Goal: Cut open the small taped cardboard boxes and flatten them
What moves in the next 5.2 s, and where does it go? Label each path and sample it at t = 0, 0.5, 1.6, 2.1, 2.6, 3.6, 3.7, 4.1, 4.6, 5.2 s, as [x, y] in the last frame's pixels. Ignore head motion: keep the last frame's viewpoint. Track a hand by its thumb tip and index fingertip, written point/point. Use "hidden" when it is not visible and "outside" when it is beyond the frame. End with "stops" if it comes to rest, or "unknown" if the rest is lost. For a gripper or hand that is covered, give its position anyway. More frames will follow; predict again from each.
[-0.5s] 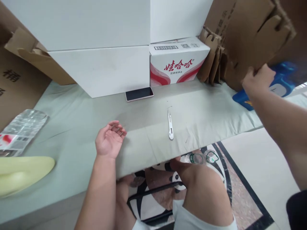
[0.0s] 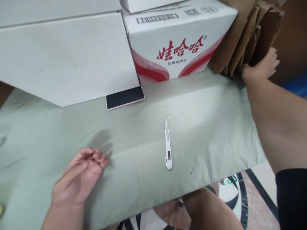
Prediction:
small brown cardboard box: [266, 37] [294, 11] [262, 18] [250, 27] hidden hidden [262, 24] hidden hidden hidden
small taped brown cardboard box: outside outside outside outside outside outside outside outside outside [8, 93]
stack of flattened cardboard boxes: [237, 38] [247, 24] [244, 16] [238, 20] hidden hidden [232, 59] stops
left hand: [89, 162]/[91, 154] [74, 168]/[85, 157] [69, 170]/[84, 159] [68, 169]/[83, 159] [65, 171]/[83, 160] [10, 197]/[48, 174] outside/[34, 181] outside outside outside
right hand: [241, 67]/[262, 52] [250, 56]/[257, 49] [224, 73]/[232, 56] [214, 65]/[232, 50] unknown

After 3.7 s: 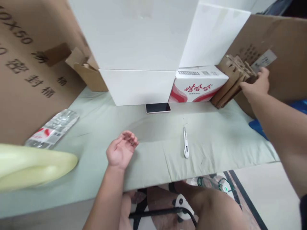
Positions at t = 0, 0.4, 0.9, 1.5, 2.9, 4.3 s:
small taped brown cardboard box: [89, 72] [89, 72] [88, 83] [100, 90] [158, 148] [160, 123]
left hand: [122, 138]/[128, 135] [85, 154]/[94, 149] [65, 158]/[78, 152] [65, 159]/[76, 154] [121, 147]/[124, 140] [138, 144]/[140, 150]
right hand: [241, 81]/[260, 65] [162, 83]/[156, 77] [72, 99]/[70, 96] [97, 107]/[92, 105] [180, 169]/[188, 153] [181, 161]/[176, 141]

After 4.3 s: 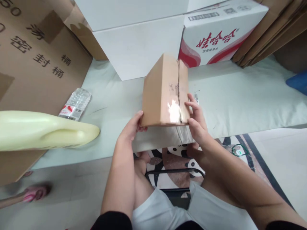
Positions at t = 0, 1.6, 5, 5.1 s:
small taped brown cardboard box: [166, 91] [154, 107] [158, 108] [158, 107]
white utility knife: [197, 99] hidden hidden [193, 146]
left hand: [143, 111]/[147, 118] [151, 118]/[154, 106] stops

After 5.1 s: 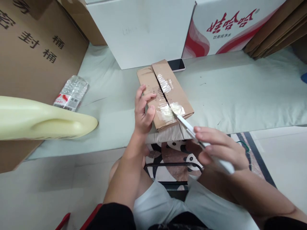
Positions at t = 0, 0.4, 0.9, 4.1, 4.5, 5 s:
small taped brown cardboard box: [166, 95] [163, 95] [154, 89] outside outside outside
white utility knife: [201, 142] [212, 109] [205, 110] [203, 107] stops
left hand: [153, 108]/[156, 97] [154, 108]/[156, 97] [137, 99]/[138, 91] [135, 95]/[140, 92] [142, 92]/[147, 89] [144, 90]/[148, 89]
right hand: [196, 157]/[194, 146] [236, 110]/[227, 101] [192, 110]/[188, 101] outside outside unknown

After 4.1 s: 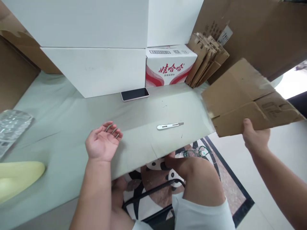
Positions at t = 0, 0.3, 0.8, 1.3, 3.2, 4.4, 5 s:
small taped brown cardboard box: [249, 99] [232, 81] [224, 71] [215, 61] hidden hidden hidden
small taped brown cardboard box: [31, 48] [31, 48] [31, 48] [31, 48] [100, 151] [103, 142] [119, 114]
left hand: [103, 127]/[108, 123] [110, 123]/[117, 119] [113, 121]/[118, 118] [110, 121]/[116, 118] [34, 147]/[53, 132] unknown
right hand: [242, 120]/[248, 117] [230, 97]/[231, 96] unknown

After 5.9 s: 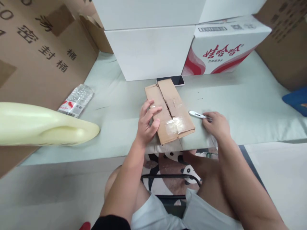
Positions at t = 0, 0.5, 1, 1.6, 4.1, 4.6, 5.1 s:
small taped brown cardboard box: [169, 112] [169, 111] [168, 112] [170, 110] [166, 119] [164, 119] [165, 124]
white utility knife: [201, 116] [245, 115] [212, 142] [261, 156] hidden hidden hidden
right hand: [203, 120]/[200, 117] [218, 117]/[231, 114] [190, 128]/[186, 131] [226, 131]/[221, 138] [192, 126]/[185, 109] [192, 126]/[186, 116] [198, 114]/[196, 111]

